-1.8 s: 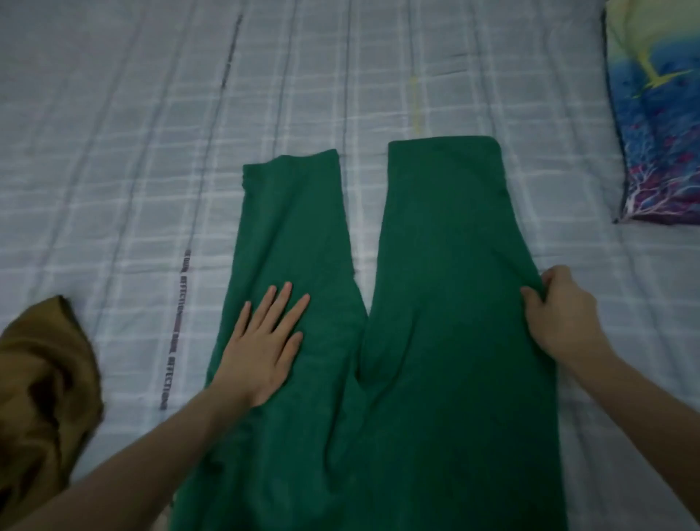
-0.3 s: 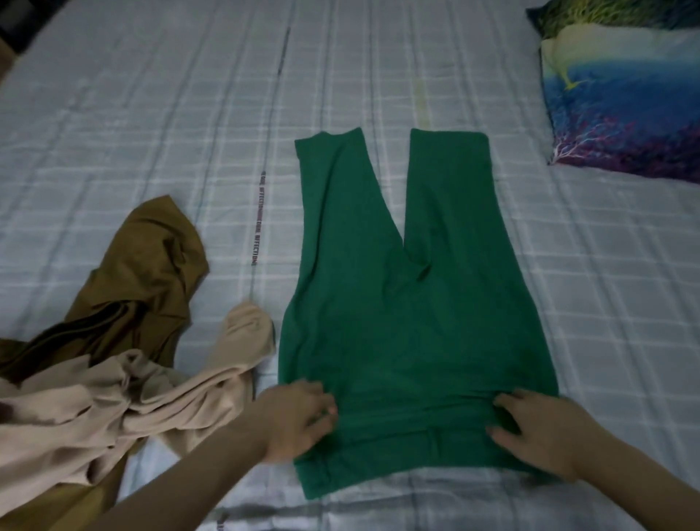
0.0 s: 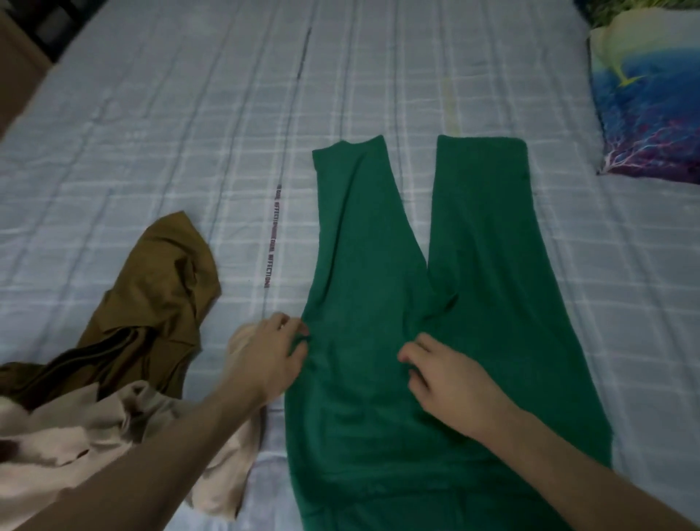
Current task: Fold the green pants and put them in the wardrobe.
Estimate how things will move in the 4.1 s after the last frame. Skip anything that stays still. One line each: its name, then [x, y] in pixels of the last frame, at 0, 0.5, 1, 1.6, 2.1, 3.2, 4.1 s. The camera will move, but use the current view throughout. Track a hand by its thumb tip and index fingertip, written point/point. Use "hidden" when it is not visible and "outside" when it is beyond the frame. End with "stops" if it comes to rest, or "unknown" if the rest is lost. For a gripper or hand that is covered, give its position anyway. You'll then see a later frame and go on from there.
green pants: [443, 345] [440, 328] [456, 314] [501, 320] [506, 321] [496, 298] [522, 212]
left hand: [306, 340]/[306, 332] [328, 177]/[312, 185] [378, 117]/[374, 112] [534, 136]/[520, 140] [506, 258]/[513, 243] [479, 442]/[515, 396] [495, 159]/[500, 165]

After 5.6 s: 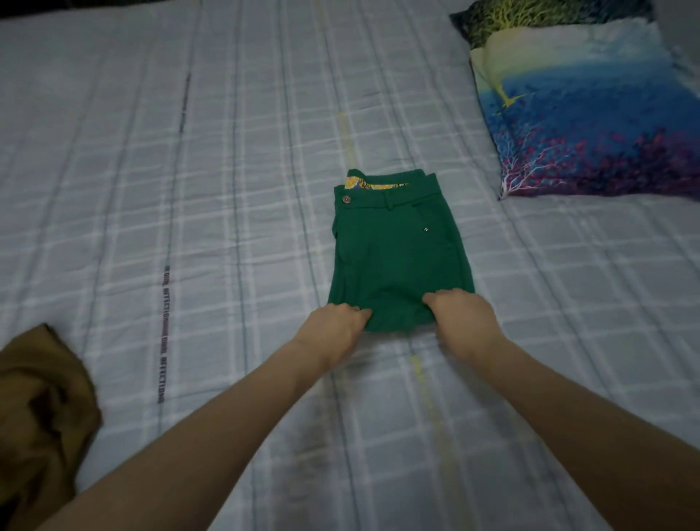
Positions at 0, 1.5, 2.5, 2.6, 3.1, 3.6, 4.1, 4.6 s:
green pants: [399, 254] [330, 392] hidden hidden hidden hidden hidden hidden
left hand: [343, 325]/[361, 311] [97, 286]/[155, 260] unknown
right hand: [451, 316]/[432, 305] [531, 219]/[512, 211] unknown

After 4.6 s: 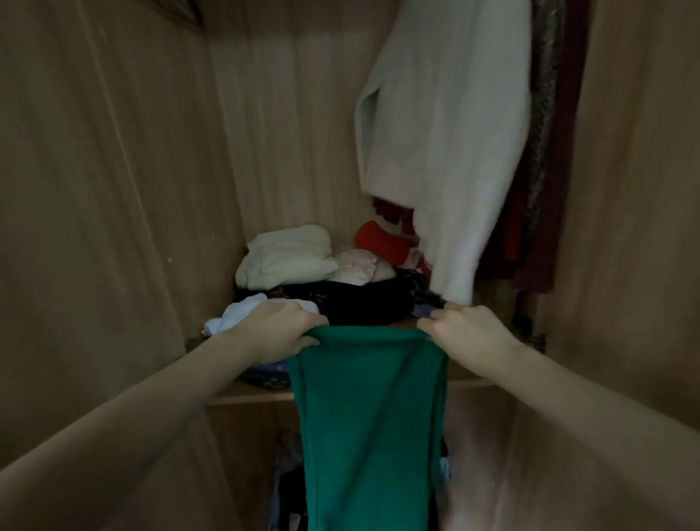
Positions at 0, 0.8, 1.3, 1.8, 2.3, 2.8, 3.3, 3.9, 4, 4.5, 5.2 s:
green pants: [370, 422] [369, 354] [372, 369] [377, 379] [403, 371] [405, 361] [391, 361] [385, 357] stops
left hand: [321, 337]/[330, 329] [344, 306]/[346, 304] [352, 324]/[351, 322] [370, 355]/[364, 345] [403, 359]/[392, 344] [395, 346]/[392, 323] [382, 346]/[371, 329] [381, 349]/[372, 333] [381, 350]/[372, 335] [391, 354]/[385, 339] [464, 447]/[478, 411]
right hand: [453, 352]/[444, 343] [420, 335]/[407, 316] [374, 350]/[362, 333] [378, 356]/[371, 340] [411, 354]/[419, 341] [406, 350]/[417, 335] [397, 347]/[404, 328] [397, 344]/[406, 325] [397, 345]/[406, 326] [413, 356]/[421, 336] [489, 470]/[520, 434]

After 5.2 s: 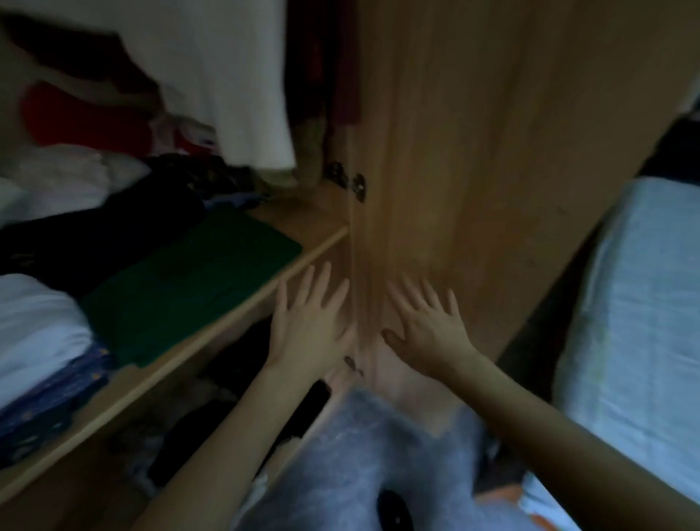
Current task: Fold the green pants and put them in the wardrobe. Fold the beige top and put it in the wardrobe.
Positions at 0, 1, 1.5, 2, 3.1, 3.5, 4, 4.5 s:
left hand: [357, 324]/[348, 281] outside outside outside outside outside outside outside
right hand: [381, 326]/[389, 277] outside outside outside outside outside unknown

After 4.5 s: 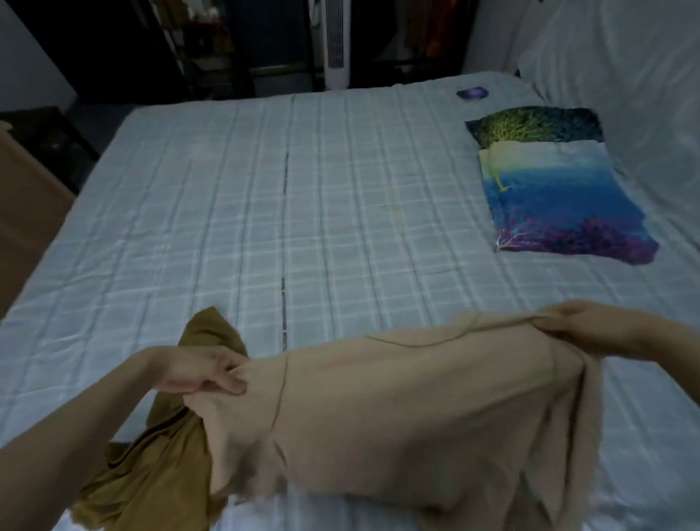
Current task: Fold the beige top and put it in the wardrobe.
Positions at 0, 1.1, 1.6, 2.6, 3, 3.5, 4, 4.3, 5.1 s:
beige long-sleeved top: [410, 422] [385, 303] [388, 294] [363, 304] [378, 297] [384, 311] [397, 299] [396, 299] [365, 296]
left hand: [248, 392]/[245, 396] [358, 326]/[358, 314] [331, 377]/[340, 369] [471, 262]/[462, 250] [470, 269]/[464, 251] [297, 274]/[282, 265] [240, 256]/[243, 254] [200, 266]/[213, 253] [197, 284]/[195, 286]
right hand: [531, 323]/[525, 338] [419, 304]/[422, 282] [458, 377]/[453, 373] [613, 285]/[631, 294] [587, 239]/[581, 239] [345, 227]/[346, 230] [331, 252]/[343, 237] [326, 257]/[337, 242] [273, 253]/[267, 252]

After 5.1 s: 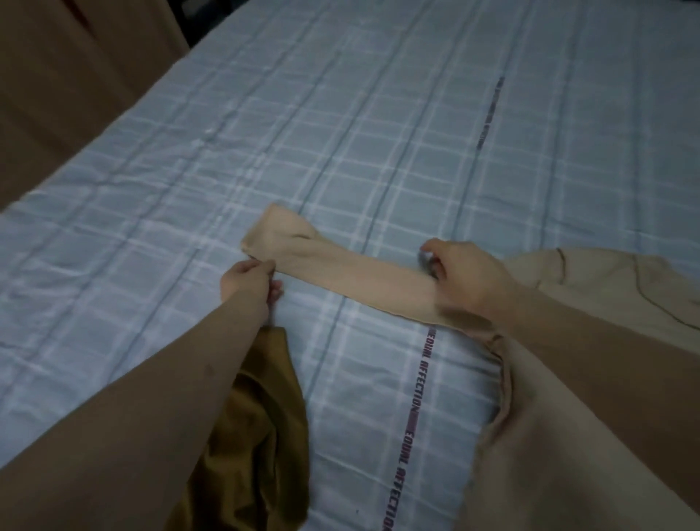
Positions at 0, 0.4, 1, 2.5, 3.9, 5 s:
beige long-sleeved top: [558, 405] [553, 384] [641, 397] [654, 443] outside outside
left hand: [276, 264]/[270, 267] [271, 266]/[268, 264] [307, 208]/[307, 215] [578, 260]/[579, 232] [592, 316]/[613, 314] [545, 469]/[560, 422]
right hand: [434, 267]/[421, 258] [421, 286]/[424, 290] [421, 270]/[428, 238] outside outside outside

